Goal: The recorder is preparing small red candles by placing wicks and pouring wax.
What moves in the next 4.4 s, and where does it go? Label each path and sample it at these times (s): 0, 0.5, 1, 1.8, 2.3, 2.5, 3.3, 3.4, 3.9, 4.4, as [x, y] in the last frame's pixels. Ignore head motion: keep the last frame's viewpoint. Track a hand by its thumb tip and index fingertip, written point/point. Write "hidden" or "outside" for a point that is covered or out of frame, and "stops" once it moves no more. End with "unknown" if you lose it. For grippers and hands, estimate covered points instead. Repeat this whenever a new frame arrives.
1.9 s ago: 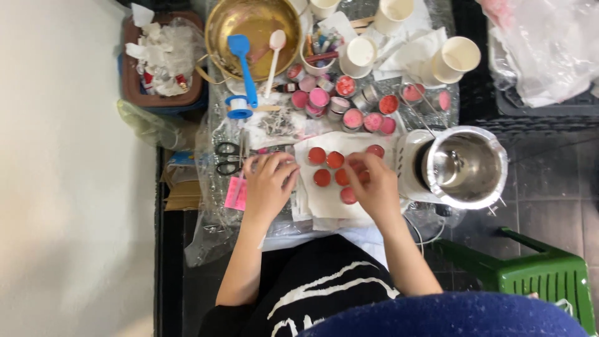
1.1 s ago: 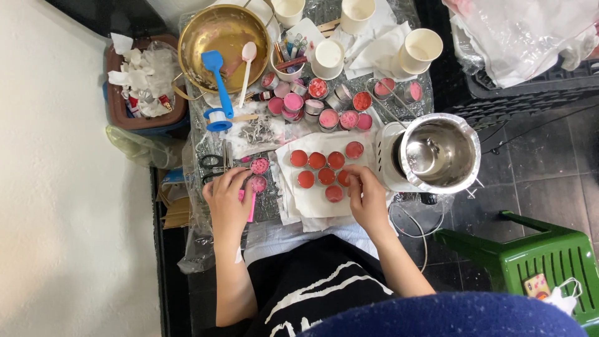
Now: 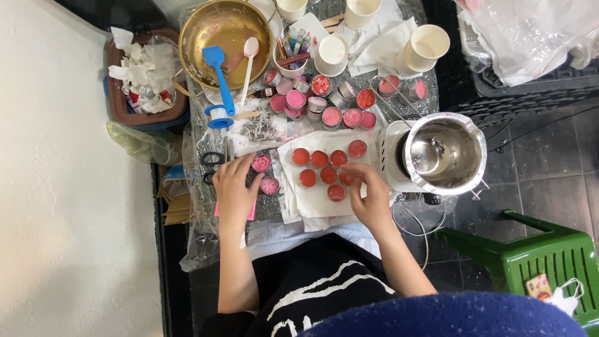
left hand: [263, 176]/[253, 154] [263, 176]/[259, 151] [296, 182]/[304, 168] [261, 176]/[263, 169] [239, 169]/[237, 164] [233, 169]/[232, 158] [234, 155]/[228, 154] [228, 151]/[228, 153] [255, 147]/[250, 144] [335, 177]/[328, 174]
right hand: [355, 182]/[347, 166] [350, 175]/[347, 167] [350, 174]/[346, 159] [362, 178]/[347, 158] [351, 177]/[344, 162] [350, 177]/[343, 162] [343, 179]/[339, 165] [343, 180]/[339, 165] [346, 179]/[343, 164] [360, 175]/[357, 162]

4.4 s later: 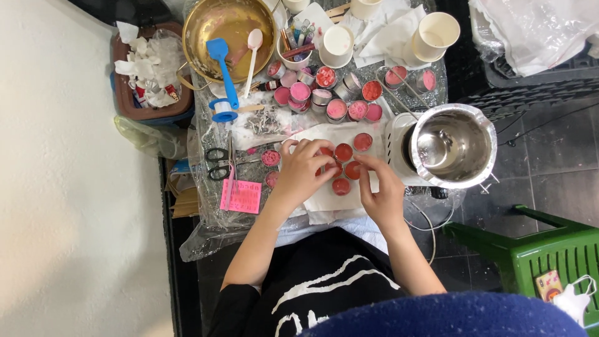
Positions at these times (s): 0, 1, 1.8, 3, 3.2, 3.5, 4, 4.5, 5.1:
left hand: [337, 171]/[329, 168] [294, 164]/[294, 157] [243, 153]/[235, 153] [316, 176]/[312, 173] [314, 174]/[311, 172] [276, 178]/[280, 168] [255, 165]/[250, 161] [250, 166]/[247, 164] [306, 176]/[304, 172]
right hand: [362, 169]/[359, 156] [356, 170]/[353, 157] [349, 172]/[347, 157] [356, 173]/[355, 159] [354, 173]/[352, 159] [351, 172]/[349, 157] stops

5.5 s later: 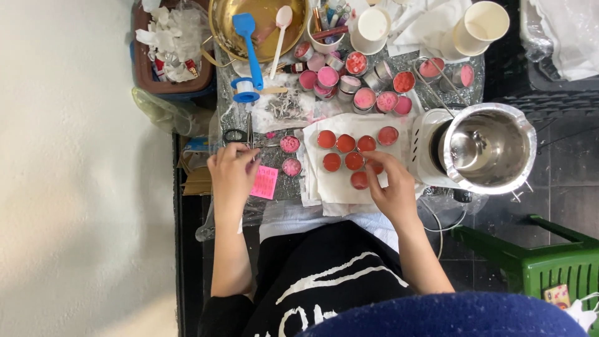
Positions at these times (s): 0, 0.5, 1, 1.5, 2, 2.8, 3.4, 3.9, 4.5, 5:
left hand: [259, 161]/[257, 151] [254, 156]/[252, 156] [253, 138]/[250, 137] [253, 137]/[247, 134] [246, 131]/[245, 134] [332, 163]/[328, 158] [323, 164]/[325, 153] [318, 171]/[317, 158] [245, 162]/[239, 155] [249, 142]/[244, 140]
right hand: [367, 167]/[366, 152] [366, 169]/[364, 153] [366, 169]/[365, 155] [366, 172]/[366, 155] [365, 172]/[365, 156] [366, 173]/[366, 158] [339, 170]/[341, 159] [325, 172]/[326, 164] [338, 167]/[337, 161] [339, 170]/[340, 162]

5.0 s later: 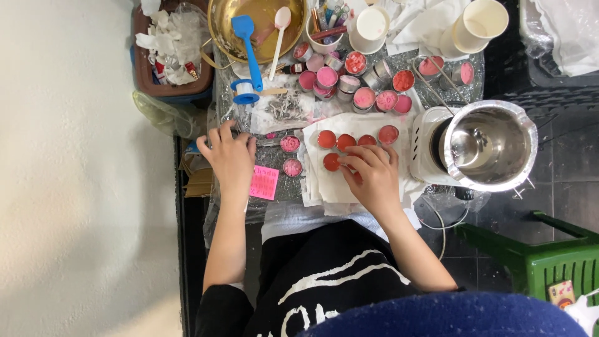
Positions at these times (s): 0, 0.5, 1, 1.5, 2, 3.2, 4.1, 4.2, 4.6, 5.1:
short white candle wick: [337, 162] [338, 162] [352, 161] hidden hidden hidden hidden hidden hidden hidden
left hand: [252, 140]/[247, 138] [254, 129]/[250, 129] [316, 149]/[311, 145] [329, 161]/[328, 158] [325, 166]/[326, 159] [382, 206]/[378, 153] [328, 168]/[327, 145] [330, 169]/[327, 145] [327, 171]/[325, 148] [325, 172]/[322, 151]
right hand: [343, 168]/[344, 160] [343, 170]/[343, 163] [358, 170]/[358, 161] [379, 164]/[378, 155] [369, 168]/[372, 161] [408, 164]/[367, 148] [383, 108]/[388, 102] [376, 96]/[384, 96] [377, 93]/[389, 95] [376, 90]/[385, 88]

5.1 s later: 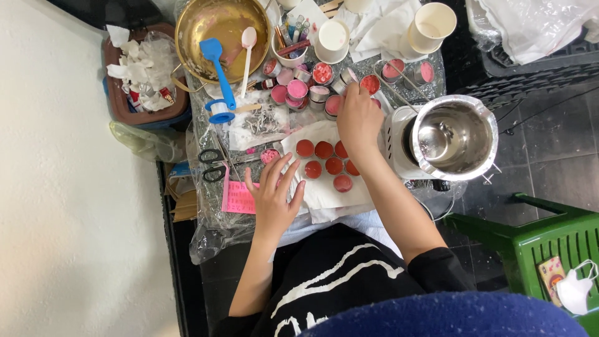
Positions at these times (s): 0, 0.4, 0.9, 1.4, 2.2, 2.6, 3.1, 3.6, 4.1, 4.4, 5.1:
pink-handled tweezers: [226, 183] [226, 183] [226, 183] [226, 183] [226, 183] [230, 178] [227, 173] [340, 177] [335, 178] [326, 187] [331, 187]
small tin of pale pink wax pieces: [274, 180] [274, 180] [274, 180] [274, 180] [278, 179] [279, 180] [279, 180] [279, 180] [281, 179] [298, 182] [302, 184]
left hand: [304, 182]/[298, 162] [302, 182]/[295, 162] [300, 182]/[296, 181] [286, 190]/[268, 165] [288, 189]/[268, 175] [237, 172]/[225, 163] [235, 174]/[224, 162] [291, 183]/[290, 168] [287, 189]/[271, 173] [303, 191]/[287, 180] [307, 194]/[291, 183]
right hand: [343, 98]/[351, 96] [342, 99]/[349, 95] [332, 138]/[339, 136] [346, 161]/[341, 138] [340, 164]/[339, 153] [328, 167]/[325, 156] [326, 172]/[323, 160] [334, 182]/[333, 175] [329, 181]/[331, 173] [314, 190]/[319, 180] [323, 189]/[328, 182]

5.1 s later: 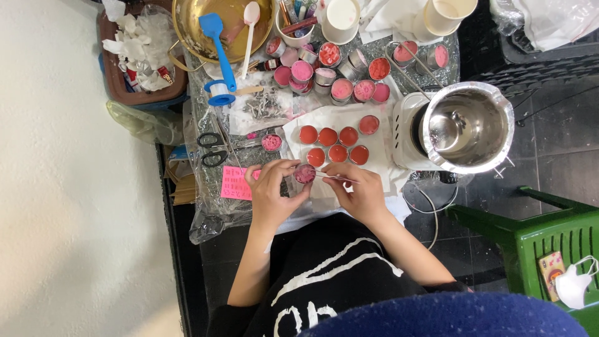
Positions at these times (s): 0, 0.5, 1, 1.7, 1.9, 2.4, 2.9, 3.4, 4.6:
pink-handled tweezers: [335, 178] [368, 167] [360, 161] [361, 162] [360, 162] [362, 163] [366, 161] [358, 172] [503, 175]
small tin of pale pink wax pieces: [304, 173] [279, 162] stops
left hand: [309, 183]/[292, 172] [287, 169]/[267, 161] [289, 169]/[269, 161] [292, 172]/[268, 154] [303, 167]/[294, 154] [325, 169]/[334, 156] [312, 166]/[318, 151] [325, 167]/[323, 154] [427, 136]/[432, 125]
right hand: [325, 179]/[331, 172] [361, 168]/[366, 161] [350, 163]/[356, 153] [350, 164]/[358, 154] [349, 165]/[357, 155] [351, 165]/[359, 155] [358, 162]/[365, 155] [351, 176]/[352, 167] [485, 167]/[501, 167]

